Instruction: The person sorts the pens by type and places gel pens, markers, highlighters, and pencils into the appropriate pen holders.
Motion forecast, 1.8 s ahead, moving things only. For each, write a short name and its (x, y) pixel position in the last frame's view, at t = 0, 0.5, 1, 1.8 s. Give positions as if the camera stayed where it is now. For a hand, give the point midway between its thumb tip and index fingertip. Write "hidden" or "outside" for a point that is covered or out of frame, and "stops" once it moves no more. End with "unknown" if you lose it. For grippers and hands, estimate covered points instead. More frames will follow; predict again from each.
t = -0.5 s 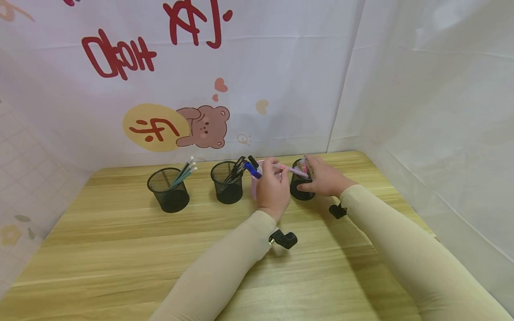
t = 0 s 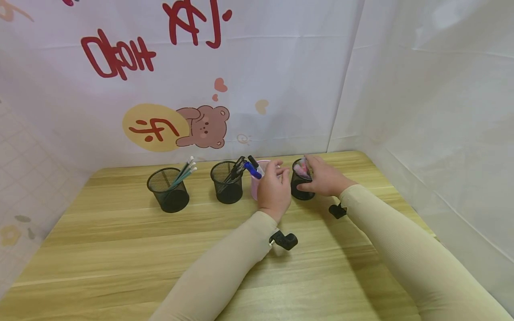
left hand: (285, 165) (287, 168) (292, 176) (291, 196)

